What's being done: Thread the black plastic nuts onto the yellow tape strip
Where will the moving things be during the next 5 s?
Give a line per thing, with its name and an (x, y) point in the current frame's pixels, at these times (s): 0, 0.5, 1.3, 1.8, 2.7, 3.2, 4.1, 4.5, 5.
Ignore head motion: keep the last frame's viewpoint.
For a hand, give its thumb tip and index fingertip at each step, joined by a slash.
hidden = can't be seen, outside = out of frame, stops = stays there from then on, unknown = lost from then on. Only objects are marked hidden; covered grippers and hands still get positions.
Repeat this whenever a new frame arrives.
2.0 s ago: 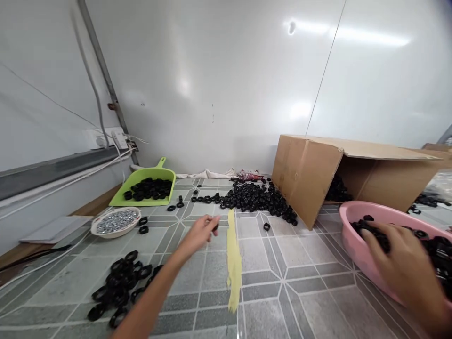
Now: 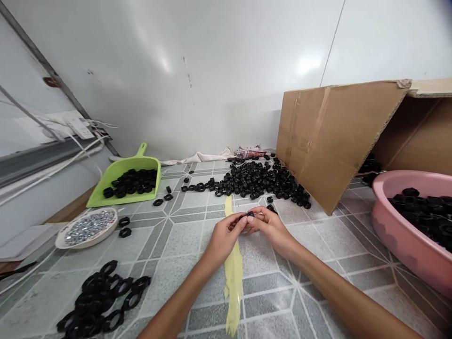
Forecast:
left hand: (247, 219)/(250, 215) (246, 219)/(246, 211) (246, 218)/(247, 220) (245, 218)/(246, 225) (245, 217)/(247, 221) stops
right hand: (249, 219)/(249, 215) (250, 219)/(248, 212) (246, 224)/(247, 219) (247, 226)/(247, 226) (250, 221)/(244, 217) (250, 218)/(256, 233) (248, 222)/(250, 226) (247, 222)/(247, 214) (251, 216)/(252, 230)

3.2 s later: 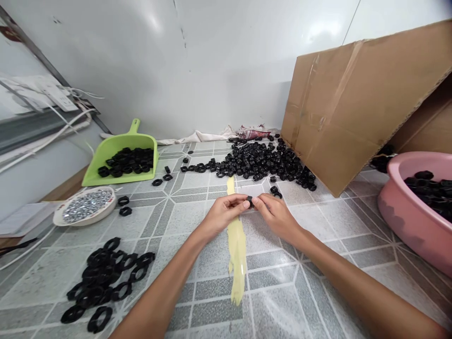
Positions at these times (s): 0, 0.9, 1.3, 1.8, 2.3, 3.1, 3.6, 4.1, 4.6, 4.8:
black plastic nut: (249, 200) (248, 199) (248, 197) (249, 199) (247, 199) (252, 203) (257, 205) (257, 206) (262, 205) (258, 204)
black plastic nut: (251, 202) (251, 200) (251, 198) (252, 201) (250, 200) (254, 203) (259, 206) (259, 206) (265, 205) (259, 205)
left hand: (251, 204)/(253, 200) (251, 200)/(252, 205) (250, 198)/(250, 199) (251, 198)/(252, 201) (250, 197)/(251, 202) (255, 207)/(256, 201) (257, 215)/(260, 203) (251, 213)/(262, 199) (221, 185)/(212, 178) (223, 176)/(218, 172)
right hand: (255, 198)/(259, 213) (252, 203)/(254, 206) (251, 202)/(250, 195) (255, 196)/(255, 210) (251, 204)/(250, 198) (256, 195)/(262, 212) (256, 196)/(262, 216) (256, 195)/(255, 209) (259, 196)/(258, 202) (253, 198)/(259, 206)

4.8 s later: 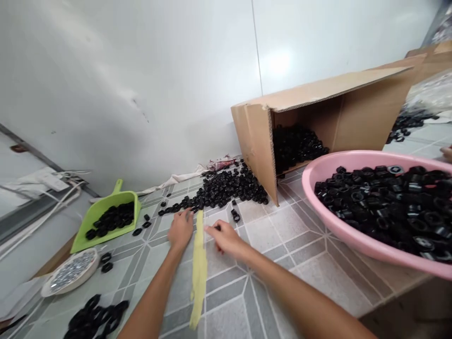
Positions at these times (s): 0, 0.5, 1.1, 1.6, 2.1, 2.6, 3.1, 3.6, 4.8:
black plastic nut: (217, 228) (275, 252) hidden hidden hidden hidden hidden hidden hidden
black plastic nut: (218, 228) (278, 255) hidden hidden hidden hidden hidden hidden hidden
black plastic nut: hidden (196, 210) (206, 215) (206, 226) (209, 227) stops
black plastic nut: hidden hidden (239, 200) (217, 218) (211, 225) stops
left hand: (195, 209)/(193, 206) (200, 208)/(196, 208) (207, 221)/(210, 213) (207, 230)/(211, 221) (208, 233)/(211, 222) (206, 224)/(213, 219) (209, 230)/(214, 224) stops
right hand: (212, 223)/(218, 229) (268, 245)/(264, 251) (238, 206)/(240, 198) (216, 219)/(217, 216) (210, 228)/(212, 224) (210, 226)/(211, 223) (210, 220)/(221, 233) (208, 227)/(215, 226) (213, 221)/(220, 231)

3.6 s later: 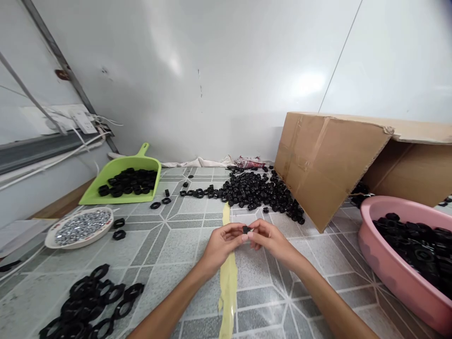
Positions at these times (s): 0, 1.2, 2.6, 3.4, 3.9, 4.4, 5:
black plastic nut: hidden hidden (219, 222) (232, 229) (235, 234) (242, 237) (247, 234)
black plastic nut: hidden hidden hidden hidden (267, 208) (249, 238) (250, 237)
left hand: (249, 237)/(246, 227) (247, 235)/(248, 229) (229, 220)/(226, 223) (235, 233)/(240, 222) (244, 239)/(242, 231) (245, 227)/(243, 233) (250, 234)/(249, 237)
right hand: (248, 233)/(250, 234) (249, 227)/(252, 240) (249, 234)/(248, 217) (342, 226)/(336, 221) (266, 210)/(264, 205) (248, 242)/(241, 235) (251, 240)/(251, 237)

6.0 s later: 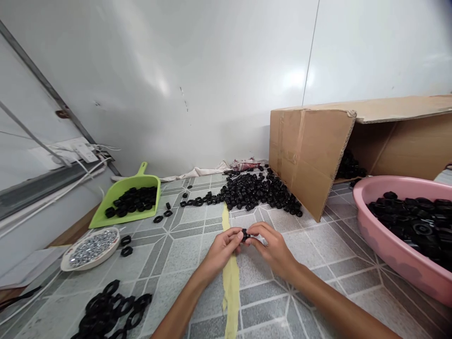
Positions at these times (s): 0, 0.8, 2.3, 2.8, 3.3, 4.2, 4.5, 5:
black plastic nut: (246, 236) (248, 233) (250, 237) (249, 233) (248, 239) (249, 275) (240, 303) (258, 231)
left hand: (246, 233)/(250, 235) (246, 234)/(248, 230) (248, 236)/(252, 231) (246, 233)/(247, 230) (244, 232)/(248, 242) (247, 234)/(249, 231) (241, 228)/(242, 227) (244, 232)/(244, 225)
right hand: (250, 238)/(248, 237) (251, 237)/(246, 234) (254, 232)/(255, 244) (250, 235)/(250, 242) (253, 242)/(250, 240) (254, 231)/(254, 235) (234, 321)/(234, 287) (252, 237)/(251, 231)

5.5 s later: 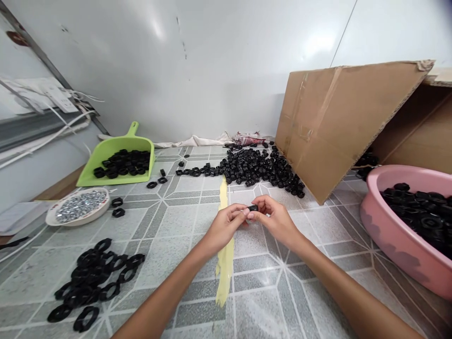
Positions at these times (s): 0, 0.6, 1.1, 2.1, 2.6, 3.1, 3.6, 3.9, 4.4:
right hand: (250, 213)/(253, 207) (255, 211)/(250, 206) (252, 209)/(251, 212) (254, 208)/(252, 207) (254, 214)/(255, 207) (254, 213)/(250, 209) (259, 200)/(257, 217) (254, 209)/(255, 213) (258, 209)/(254, 201)

